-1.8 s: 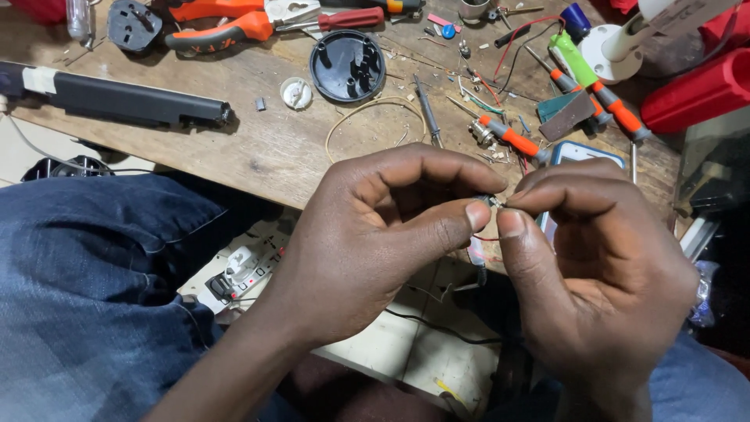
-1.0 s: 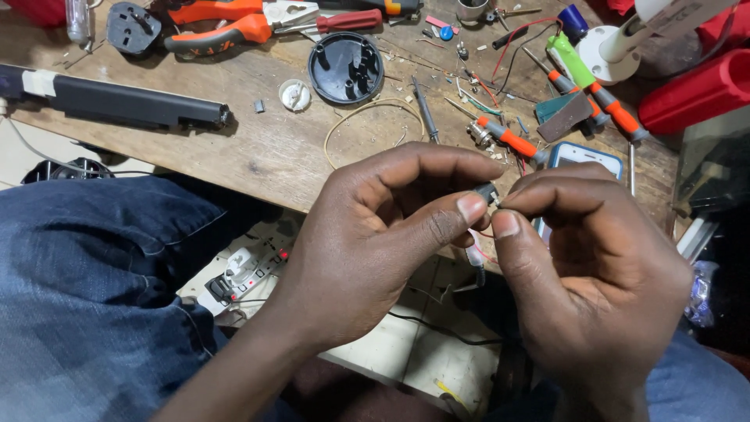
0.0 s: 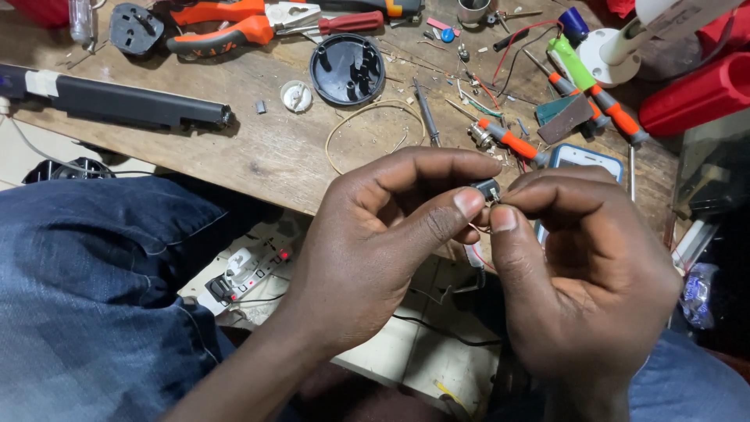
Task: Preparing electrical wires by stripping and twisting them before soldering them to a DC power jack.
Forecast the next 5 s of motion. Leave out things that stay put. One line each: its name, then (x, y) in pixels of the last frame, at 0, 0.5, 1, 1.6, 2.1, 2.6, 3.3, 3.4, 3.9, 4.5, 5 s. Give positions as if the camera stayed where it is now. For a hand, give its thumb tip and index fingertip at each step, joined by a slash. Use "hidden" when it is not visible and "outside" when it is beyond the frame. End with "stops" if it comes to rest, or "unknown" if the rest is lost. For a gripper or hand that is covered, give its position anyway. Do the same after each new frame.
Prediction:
black DC power jack with red and black wires: (487, 190) (471, 185) (493, 207) (498, 201) (496, 198) stops
left hand: (476, 201)/(495, 169) (472, 203)/(470, 162) (490, 223)/(491, 193) (498, 223)/(504, 184) (499, 221)/(507, 175) (492, 219)/(500, 176) (493, 221)/(496, 185) (494, 221)/(501, 186) (503, 227)/(499, 227) (495, 221)/(493, 224) (497, 225)/(495, 218)
right hand: (507, 204)/(520, 202) (478, 203)/(491, 205) (503, 210)/(514, 191) (513, 199)/(523, 186) (511, 198)/(524, 188) (513, 198)/(522, 180) (504, 197)/(520, 184) (503, 198)/(517, 188) (509, 202)/(531, 190) (504, 200)/(525, 189) (507, 202)/(530, 191)

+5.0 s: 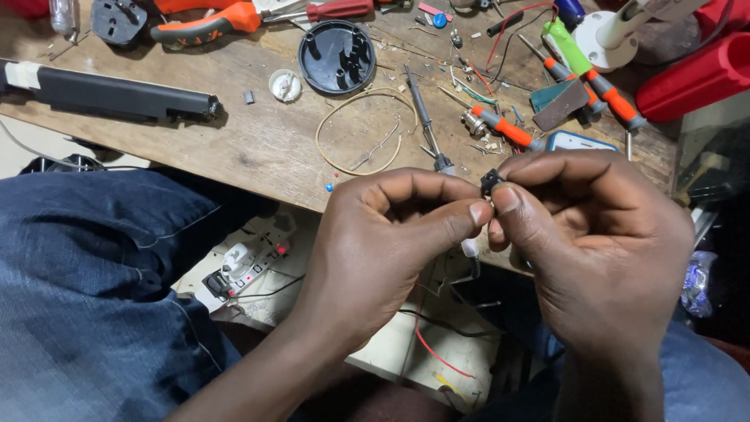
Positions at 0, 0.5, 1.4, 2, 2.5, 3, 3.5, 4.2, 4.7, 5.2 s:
black DC power jack with red and black wires: (491, 181) (485, 182) (443, 147) (382, 83) (397, 87) (412, 98) stops
soldering iron with translucent glowing handle: (443, 163) (443, 163) (443, 163) (513, 164) (558, 219) (543, 222) stops
left hand: (486, 211)/(485, 204) (479, 203)/(464, 178) (440, 169)/(443, 127) (384, 106)/(372, 61) (397, 111)/(394, 66) (404, 125)/(410, 74) (405, 129)/(412, 78) (403, 126)/(405, 76) stops
right hand: (497, 187)/(521, 176) (491, 187)/(510, 183) (490, 178)/(484, 173) (515, 197)/(511, 165) (569, 242)/(554, 222) (547, 244)/(546, 239) (549, 244)/(546, 241) (541, 245)/(548, 218) (542, 242)/(547, 213) (541, 244)/(548, 212)

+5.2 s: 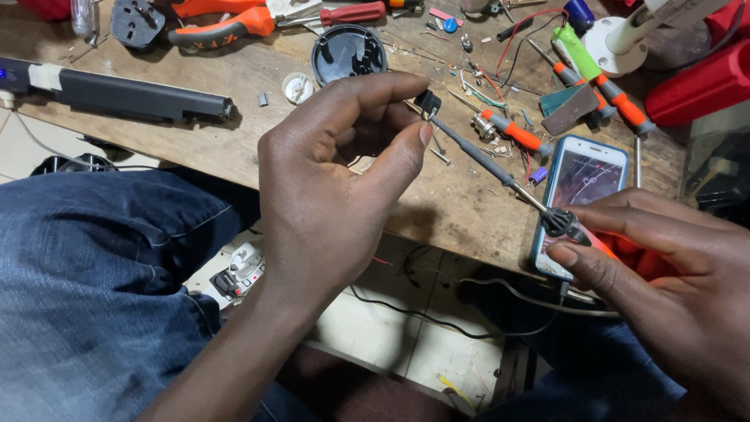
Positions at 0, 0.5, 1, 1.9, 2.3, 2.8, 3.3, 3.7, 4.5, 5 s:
black DC power jack with red and black wires: (428, 102) (428, 103) (429, 105) (430, 104) (431, 106) (432, 107) (432, 107) (434, 107) (487, 151) (505, 179)
soldering iron with translucent glowing handle: (559, 223) (561, 222) (562, 223) (563, 222) (560, 225) (560, 225) (562, 225) (564, 224) (563, 161) (561, 147)
left hand: (423, 128)/(423, 79) (423, 129)/(423, 80) (425, 130)/(426, 79) (426, 127)/(426, 80) (423, 130)/(427, 81) (423, 131)/(428, 83) (425, 131)/(429, 83) (427, 130)/(432, 82) (480, 185)/(479, 132) (496, 201)/(508, 160)
right hand: (553, 246)/(559, 215) (552, 245)/(556, 216) (555, 248)/(562, 219) (555, 248)/(562, 219) (553, 252)/(561, 223) (555, 249)/(560, 223) (557, 250)/(562, 221) (558, 252)/(562, 220) (541, 185)/(534, 167) (518, 183)/(529, 167)

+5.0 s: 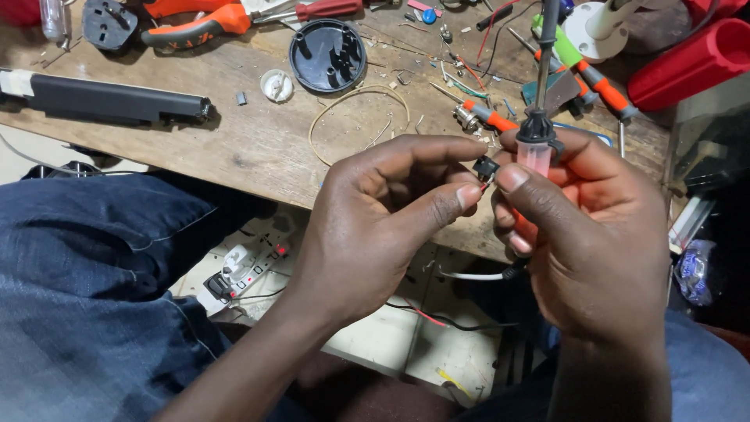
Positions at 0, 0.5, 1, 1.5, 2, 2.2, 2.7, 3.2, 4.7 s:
black DC power jack with red and black wires: (485, 168) (466, 171) (441, 150) (360, 86) (385, 126) (370, 98) (331, 63) (310, 49) outside
soldering iron with translucent glowing handle: (537, 132) (520, 138) (495, 152) (524, 142) (463, 149) (452, 148) (443, 145) (441, 144) (422, 123)
left hand: (476, 191)/(487, 148) (460, 177)/(467, 158) (441, 159)/(440, 139) (364, 97)/(363, 77) (381, 136)/(393, 124) (369, 107)/(377, 89) (327, 61)/(326, 34) (310, 53)/(314, 31) outside
right hand: (499, 172)/(509, 155) (494, 175)/(493, 151) (468, 189)/(474, 167) (485, 180)/(501, 158) (456, 173)/(474, 144) (446, 173)/(465, 146) (441, 172)/(466, 145) (438, 172)/(464, 147) (484, 51)/(487, 61)

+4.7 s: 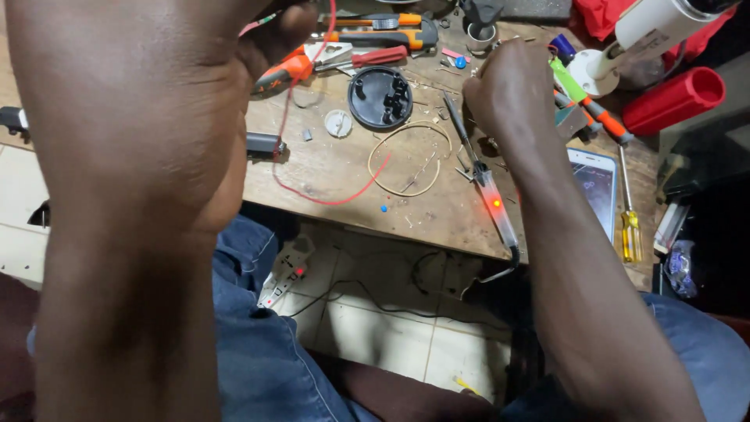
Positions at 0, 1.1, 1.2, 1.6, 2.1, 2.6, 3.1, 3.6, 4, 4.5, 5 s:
black DC power jack with red and black wires: (329, 23) (320, 12) (325, 14) (326, 13) (325, 12) (330, 15) (331, 17) (323, 12) (321, 11) (318, 20) (319, 24)
short thin piece of wire: hidden hidden hidden hidden hidden hidden hidden (495, 47) (483, 60) hidden hidden
left hand: outside (254, 69)/(242, 68) (254, 73)/(242, 72) (266, 83)/(255, 82) (270, 91)/(261, 90) (270, 89)/(263, 89) (280, 92)/(275, 90) outside outside outside outside
right hand: (491, 91)/(498, 102) (469, 63)/(466, 86) (480, 60)/(473, 89) (481, 87)/(493, 95) (463, 77)/(474, 83) (450, 70)/(450, 67) (461, 45)/(473, 77) (503, 22)/(496, 33) (489, 61)/(485, 62) (442, 63)/(443, 65) (440, 60)/(442, 66)

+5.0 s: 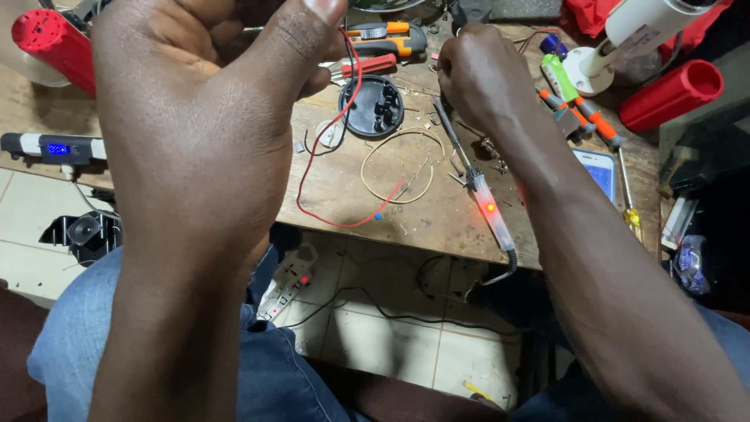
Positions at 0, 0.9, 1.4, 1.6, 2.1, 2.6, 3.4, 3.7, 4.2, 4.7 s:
black DC power jack with red and black wires: (349, 45) (524, 149) (570, 214) (566, 216) (574, 217) (553, 211) (549, 197) (550, 196) (550, 195) (540, 191)
short thin piece of wire: hidden (567, 166) (628, 215) (619, 212) (590, 216) (597, 205) (549, 213) (548, 212) (544, 212) (537, 214)
left hand: outside (526, 167)/(535, 132) (568, 222)/(572, 201) (572, 226)/(575, 196) (580, 223)/(578, 219) (555, 211)/(561, 196) (545, 207)/(552, 181) (543, 206)/(545, 184) (544, 205)/(543, 183) (530, 199)/(534, 182)
right hand: (449, 68)/(451, 74) (582, 173)/(580, 159) (624, 226)/(643, 214) (616, 226)/(639, 210) (586, 233)/(614, 221) (597, 214)/(600, 194) (558, 219)/(561, 213) (559, 218)/(562, 210) (548, 217)/(552, 217) (542, 214)/(541, 209)

